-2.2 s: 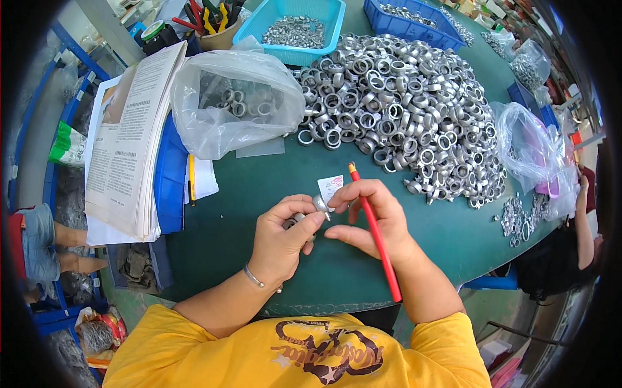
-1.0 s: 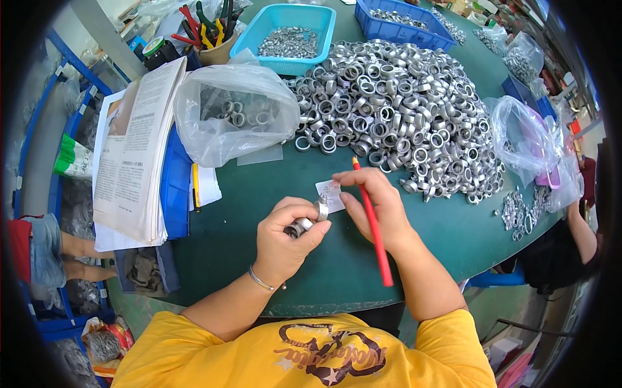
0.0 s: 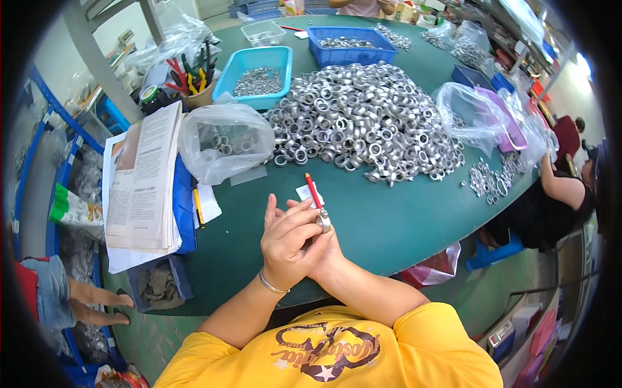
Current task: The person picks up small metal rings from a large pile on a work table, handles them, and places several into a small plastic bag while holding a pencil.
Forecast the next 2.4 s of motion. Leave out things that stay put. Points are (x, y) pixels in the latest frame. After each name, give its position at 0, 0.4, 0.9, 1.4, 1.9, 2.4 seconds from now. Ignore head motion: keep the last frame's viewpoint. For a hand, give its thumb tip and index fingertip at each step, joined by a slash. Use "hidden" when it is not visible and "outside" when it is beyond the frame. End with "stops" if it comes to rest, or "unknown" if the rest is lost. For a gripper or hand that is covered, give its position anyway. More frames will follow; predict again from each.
silver metal ring: (324, 222) (304, 210) (309, 207) (311, 207) (306, 200) (309, 202)
handful of metal rings: (386, 242) (451, 251) hidden hidden hidden hidden
left hand: (324, 233)/(318, 231) (309, 219)/(297, 201) (316, 220)/(302, 197) (321, 220)/(305, 198) (316, 214)/(298, 195) (315, 216)/(302, 194)
right hand: (309, 206)/(289, 202) (456, 238)/(456, 234) (405, 248)/(403, 242) (400, 247)/(398, 239) (431, 275)/(435, 273) (518, 353)/(512, 341)

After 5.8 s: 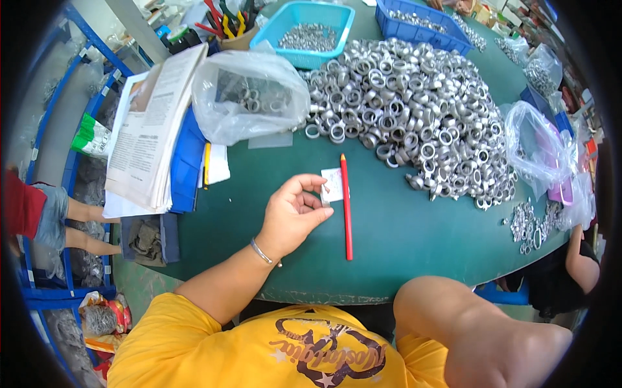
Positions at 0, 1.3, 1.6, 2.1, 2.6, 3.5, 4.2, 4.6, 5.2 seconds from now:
silver metal ring: (325, 194) hidden hidden hidden hidden (308, 153) (293, 159) (298, 145) (301, 148)
left hand: (330, 213)/(325, 182) (336, 189)/(325, 175) (336, 179)/(331, 169) (326, 172)/(327, 161) (324, 170)/(325, 157) (325, 170)/(327, 167) (311, 178)/(313, 174) (310, 177)/(312, 174) (312, 181)/(316, 178)

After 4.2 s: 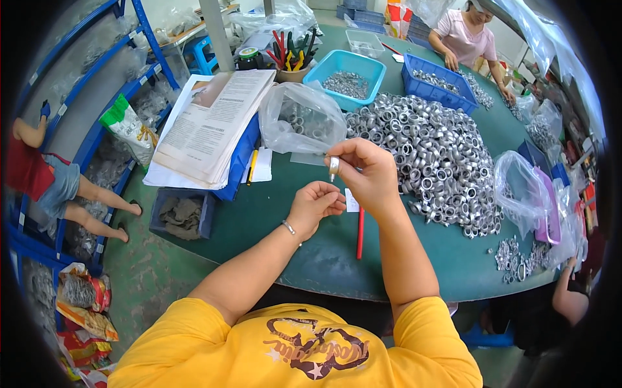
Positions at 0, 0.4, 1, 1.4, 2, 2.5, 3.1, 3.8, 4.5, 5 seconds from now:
silver metal ring: (333, 167) (336, 160) (336, 164) (330, 168) (327, 191) (342, 187) (329, 223) (325, 224) hidden hidden
large clear bag of rings: (301, 119) (301, 119) (301, 119) (301, 119) (301, 119) (301, 119) (294, 85) (298, 88) stops
left hand: (335, 192)/(336, 190) (334, 191)/(336, 190) (336, 194)/(338, 193) (333, 193)/(335, 191) (331, 195)/(330, 189) (316, 148)/(323, 160) (311, 96)/(320, 103) (338, 128)/(328, 125) (371, 175)/(376, 172) (331, 182)/(329, 178)
right hand: (333, 161)/(333, 153) (335, 156)/(337, 154) (332, 158)/(335, 154) (329, 166)/(330, 160) (332, 190)/(335, 185) (348, 185)/(344, 181) (338, 215)/(334, 214) (335, 217)/(331, 217) (311, 245)/(307, 246) (316, 249)/(314, 249)

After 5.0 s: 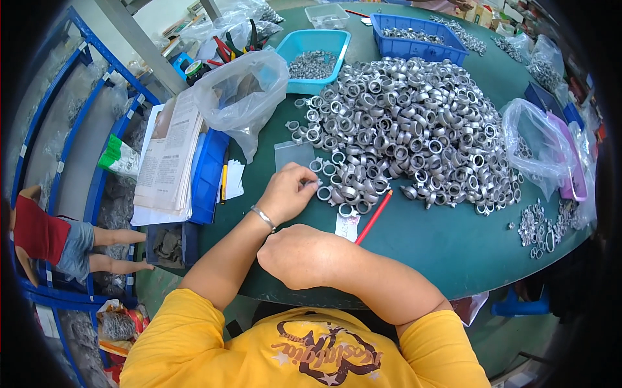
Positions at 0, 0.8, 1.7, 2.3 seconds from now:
small clear zip bag: (294, 156) (294, 156) (264, 178) (268, 172)
left hand: (309, 181)/(307, 178) (318, 144)/(313, 131) (246, 174)/(250, 154) (266, 177)/(266, 164)
right hand: (292, 266)/(291, 266) (289, 271)/(289, 271) (285, 278)/(284, 277) (279, 268)/(279, 267)

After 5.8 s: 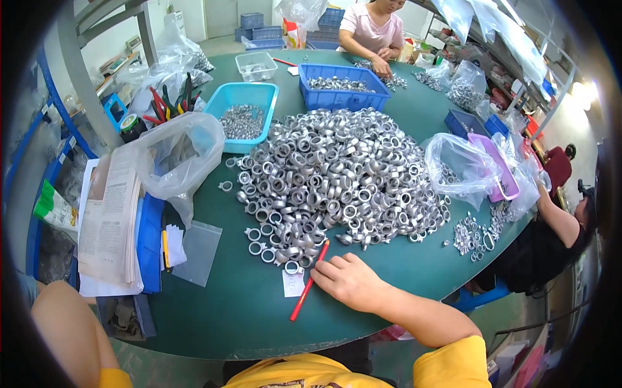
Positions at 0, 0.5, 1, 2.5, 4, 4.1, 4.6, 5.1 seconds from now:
red pencil: (310, 281) (356, 274) (317, 274) (360, 292) (341, 307) (342, 299) (335, 293) (337, 291)
small white paper slip: (293, 282) (293, 282) (284, 295) (192, 279) stops
small batch of metal rings: (287, 247) (287, 247) (290, 251) (313, 259) (303, 256) stops
right hand: (332, 285)/(320, 273) (351, 265)/(346, 259) (311, 273)/(307, 257) (349, 285)/(352, 277) (321, 303)/(331, 291) (324, 294)/(332, 284) (313, 296)/(319, 283) (310, 299)/(324, 279)

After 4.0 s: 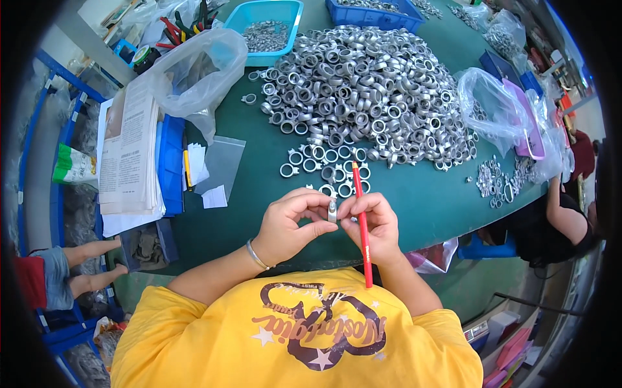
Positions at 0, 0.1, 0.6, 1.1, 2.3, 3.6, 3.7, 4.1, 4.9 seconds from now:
red pencil: (363, 225) (365, 218) (360, 213) (362, 212) (390, 213) (391, 230) (391, 231) (382, 234) (381, 216)
silver metal ring: (332, 210) (329, 212) (327, 213) (328, 211) (320, 212) (327, 217) (327, 219) (327, 224) (301, 231)
silver metal ring: hidden hidden hidden hidden (373, 205) (355, 221) (355, 222) (354, 226) (319, 228)
left hand: (330, 228)/(332, 199) (328, 226)/(329, 197) (322, 219)/(322, 190) (322, 219)/(321, 189) (336, 218)/(336, 212) (343, 226)/(344, 216) (344, 227)/(346, 217) (348, 233)/(349, 222) (318, 213)/(317, 215)
right hand: (343, 221)/(354, 208) (346, 211)/(355, 200) (336, 211)/(342, 199) (332, 215)/(347, 195) (377, 205)/(386, 202) (361, 229)/(383, 221) (360, 229)/(382, 221) (356, 229)/(372, 222) (360, 202)/(372, 200)

